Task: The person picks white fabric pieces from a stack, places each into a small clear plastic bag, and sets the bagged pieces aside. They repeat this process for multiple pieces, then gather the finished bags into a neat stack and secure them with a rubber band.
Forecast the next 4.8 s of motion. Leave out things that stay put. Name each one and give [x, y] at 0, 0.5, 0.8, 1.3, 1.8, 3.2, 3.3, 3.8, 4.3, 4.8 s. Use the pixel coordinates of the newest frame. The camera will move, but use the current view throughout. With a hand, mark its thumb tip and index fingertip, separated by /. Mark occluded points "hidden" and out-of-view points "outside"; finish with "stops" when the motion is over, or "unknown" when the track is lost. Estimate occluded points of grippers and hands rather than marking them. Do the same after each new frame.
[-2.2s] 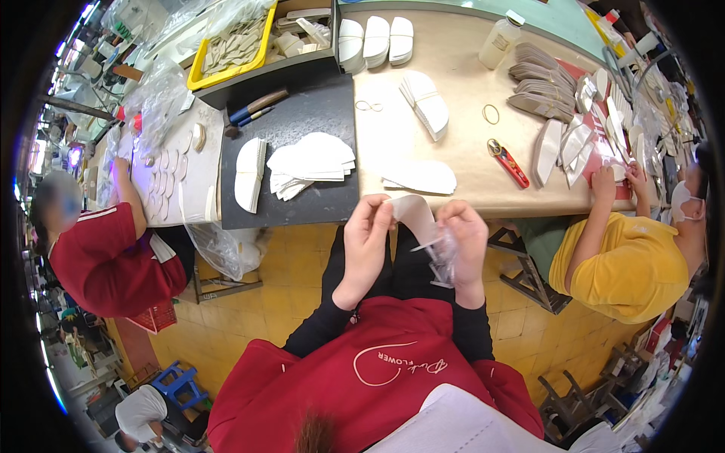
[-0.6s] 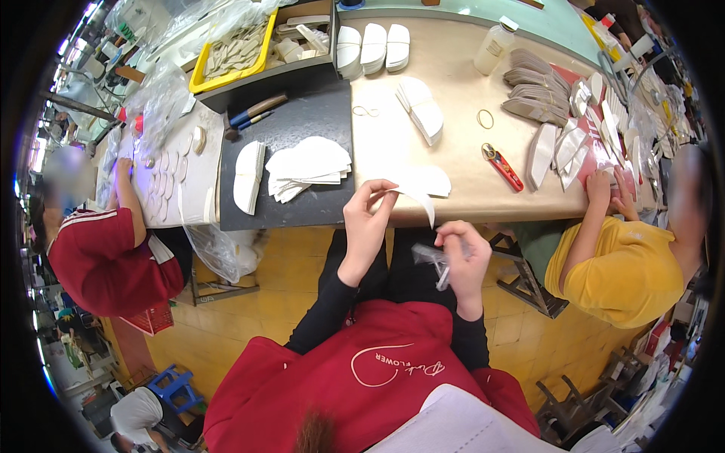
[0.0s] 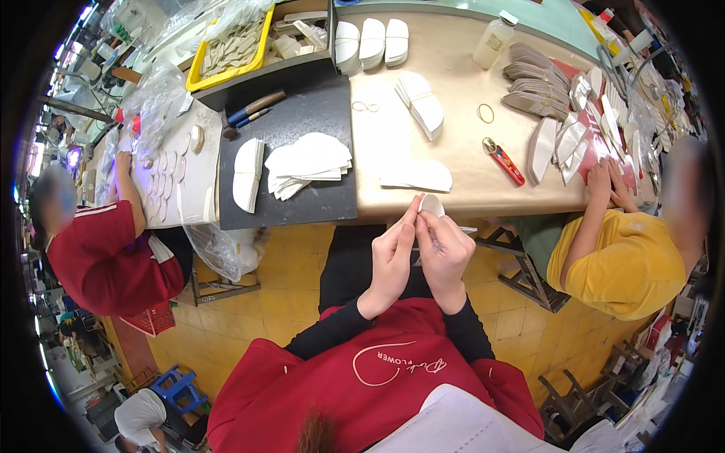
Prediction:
bunch of clear plastic strips: [436, 243] [434, 243] [431, 241] [427, 247] [428, 247] [498, 254] [494, 254] [458, 263] [443, 249] [436, 239]
white half-moon fabric piece: [431, 207] [426, 207] [425, 207] [424, 210] [425, 212] [302, 161] stops
white half-moon fabric piece: [419, 173] [419, 173] [419, 173] [419, 173] [419, 173] [419, 173] [419, 173] [421, 177] [426, 175] [440, 195]
left hand: [410, 223]/[416, 199] [389, 224]/[403, 200] [394, 226]/[406, 204] [407, 233]/[411, 201] [408, 238]/[415, 204] [292, 184]/[277, 176] [315, 182]/[306, 173] [391, 175]/[386, 165] [400, 187]/[400, 175] [403, 210]/[414, 190]
right hand: [419, 218]/[422, 212] [415, 219]/[420, 216] [416, 218]/[419, 212] [417, 220]/[421, 215] [417, 221]/[422, 215] [517, 230]/[518, 229] [513, 228]/[512, 228] [455, 229]/[453, 225] [428, 220]/[431, 207] [420, 211]/[424, 205]

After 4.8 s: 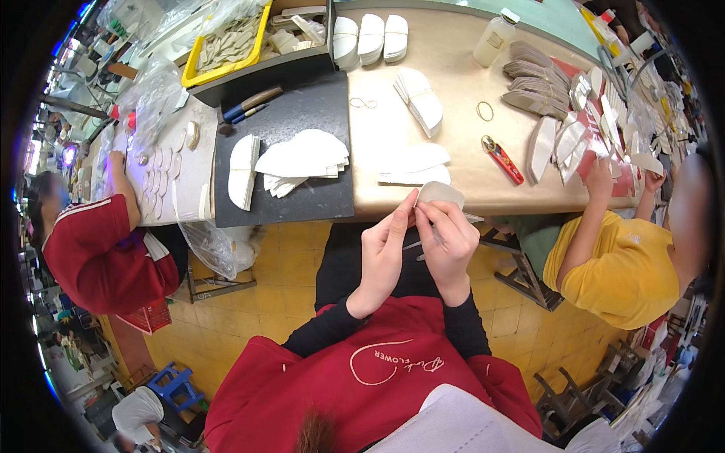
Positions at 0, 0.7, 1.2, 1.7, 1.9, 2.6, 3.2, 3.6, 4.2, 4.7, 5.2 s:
bunch of clear plastic strips: [434, 238] [424, 237] [428, 239] [419, 243] [416, 246] [419, 246] [425, 244] [497, 226] [465, 249] [440, 253] [427, 239]
white half-moon fabric piece: [439, 195] [420, 200] [419, 206] [411, 207] [409, 209] [410, 214] [415, 212] [330, 161] [302, 156] stops
white half-moon fabric piece: [417, 156] [417, 156] [417, 156] [417, 156] [417, 156] [417, 156] [417, 156] [417, 156] [416, 155] [408, 174] [438, 202]
left hand: [401, 209]/[412, 188] [385, 201]/[403, 192] [401, 213]/[406, 199] [399, 222]/[402, 201] [400, 222]/[402, 201] [402, 226]/[405, 208] [400, 218]/[403, 208] [290, 166]/[288, 161] [394, 168]/[383, 153] [390, 175]/[389, 165] [396, 208]/[410, 193]
right hand: [418, 209]/[422, 203] [410, 213]/[415, 209] [414, 216]/[416, 213] [411, 216]/[411, 213] [411, 216]/[413, 213] [408, 224]/[414, 219] [413, 218]/[421, 220] [525, 197]/[521, 202] [472, 219]/[473, 219] [430, 227]/[432, 217] [414, 215]/[416, 211]

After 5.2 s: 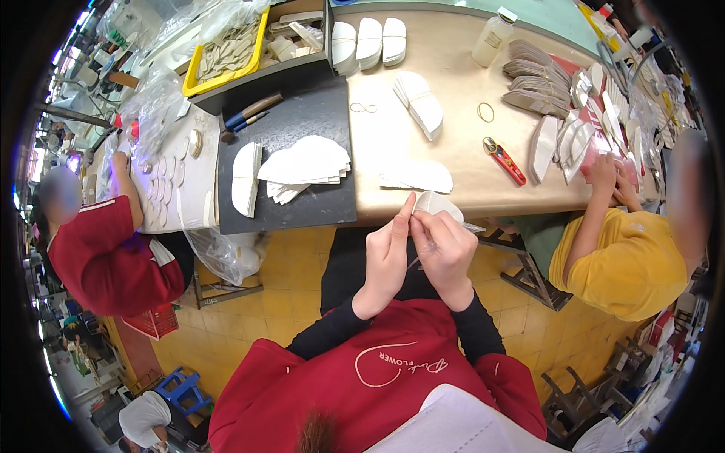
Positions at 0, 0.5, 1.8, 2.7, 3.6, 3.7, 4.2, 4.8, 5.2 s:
bunch of clear plastic strips: [429, 243] [425, 250] [443, 243] [470, 261] [434, 237] [432, 235] [426, 247] [531, 239] [498, 244]
white half-moon fabric piece: [438, 206] [425, 210] [416, 208] [293, 169] [293, 169] [293, 169] [293, 169] hidden hidden
white half-moon fabric piece: [419, 174] [419, 174] [419, 174] [419, 176] [438, 197] [438, 200] [426, 216] [297, 163] [294, 168]
left hand: [397, 213]/[412, 197] [388, 214]/[413, 203] [369, 205]/[376, 207] [394, 175]/[384, 162] [413, 221]/[419, 197] [416, 223]/[419, 199] [415, 222]/[415, 203] [272, 172]/[263, 163] [373, 177]/[361, 158]
right hand: [416, 220]/[417, 216] [415, 222]/[419, 217] [456, 208]/[459, 212] [472, 226]/[479, 229] [423, 216]/[428, 210] [423, 215]/[429, 211] [429, 218]/[433, 217] [548, 212]/[546, 215] [508, 232]/[522, 228]

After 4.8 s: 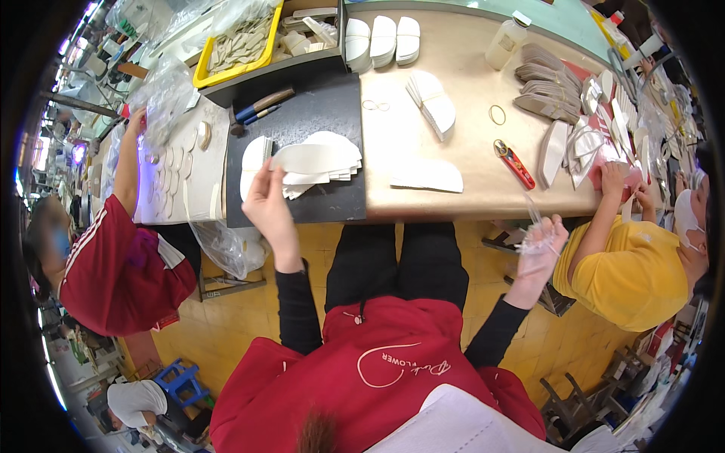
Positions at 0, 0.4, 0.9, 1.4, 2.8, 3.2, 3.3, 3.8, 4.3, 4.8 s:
bunch of clear plastic strips: [538, 243] [505, 247] [450, 262] [442, 241] [442, 246] [435, 237] [438, 240] [442, 256] [524, 241] [430, 253]
white half-moon fabric piece: [428, 174] [428, 174] [445, 196] [458, 205] [433, 215] [432, 211] [430, 214] [431, 226] [325, 167] [390, 210]
left hand: [282, 166]/[273, 157] [384, 175]/[372, 155] [412, 191]/[414, 186] [420, 219]/[429, 205] [412, 233]/[424, 210] [411, 233]/[425, 208] [411, 234]/[426, 210] [420, 237]/[426, 221] [292, 171]/[294, 162] [352, 195]/[356, 184]
right hand: [556, 217]/[554, 220] [515, 235]/[529, 232] [449, 234]/[446, 227] [431, 219]/[434, 214] [427, 227]/[430, 223] [424, 225]/[428, 222] [425, 226]/[429, 223] [428, 236]/[430, 234] [543, 222]/[536, 215] [420, 220]/[422, 195]

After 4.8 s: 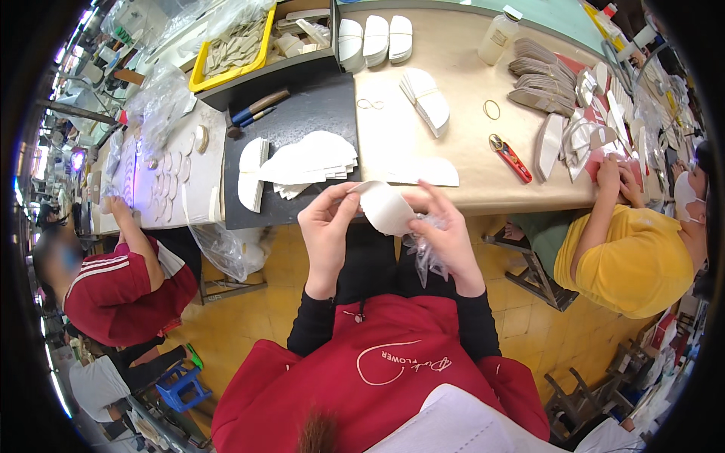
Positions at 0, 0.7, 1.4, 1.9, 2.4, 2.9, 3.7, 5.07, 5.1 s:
bunch of clear plastic strips: [428, 249] [495, 252] [447, 262] [440, 244] [442, 240] [435, 256] [525, 249] [437, 246] [436, 242]
white half-moon fabric piece: [386, 207] [300, 162] [300, 162] [300, 162] [300, 162] [300, 162] hidden hidden hidden
white half-moon fabric piece: [426, 171] [426, 171] [418, 180] [442, 191] [434, 205] [421, 223] [301, 161] stops
white half-moon fabric piece: hidden hidden [424, 170] [424, 170] [424, 170] [424, 170] [424, 170] [440, 198] [441, 194]
left hand: [349, 193]/[352, 182] [285, 175]/[264, 163] [397, 185]/[397, 181] [418, 214]/[419, 196] [423, 226]/[426, 203] [412, 221]/[416, 215] [279, 174]/[260, 165] [423, 219]/[431, 202] [422, 219]/[431, 201]
right hand: [417, 216]/[419, 191] [502, 228]/[501, 237] [438, 230]/[438, 220] [428, 215]/[431, 205] [430, 217]/[435, 213] [440, 227]/[435, 224] [536, 230]/[546, 232] [435, 212]/[439, 206] [435, 211]/[439, 206]

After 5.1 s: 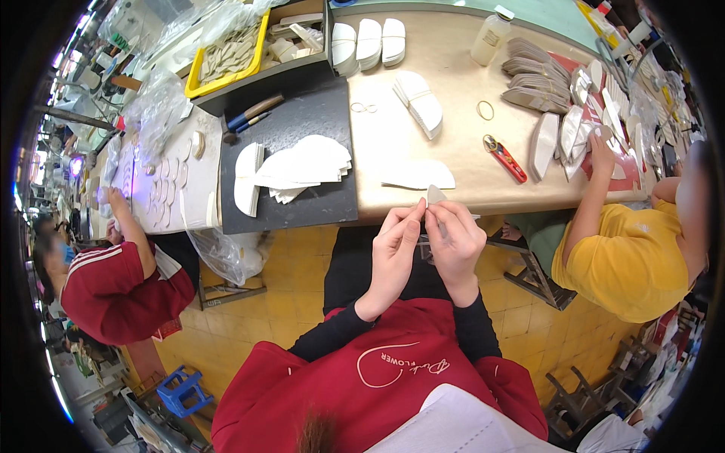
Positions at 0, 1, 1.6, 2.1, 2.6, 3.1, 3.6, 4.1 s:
bunch of clear plastic strips: [431, 243] [424, 252] [429, 261] [459, 248] [417, 252] [482, 231] [480, 257] [438, 263]
white half-moon fabric piece: [435, 196] [424, 208] [420, 221] [379, 204] [400, 211] [362, 179] [299, 163] [299, 163]
left hand: [416, 221]/[425, 203] [411, 230]/[420, 203] [412, 234]/[418, 217] [339, 196]/[344, 190] [383, 211]/[387, 205] [316, 178]/[319, 176] [296, 169]/[283, 153] [375, 159]/[368, 154]
right hand: [429, 213]/[433, 207] [423, 220]/[426, 215] [420, 231]/[421, 229] [480, 207]/[470, 210] [405, 215]/[409, 215] [496, 200]/[495, 211] [491, 229]/[484, 228] [436, 222]/[433, 213]

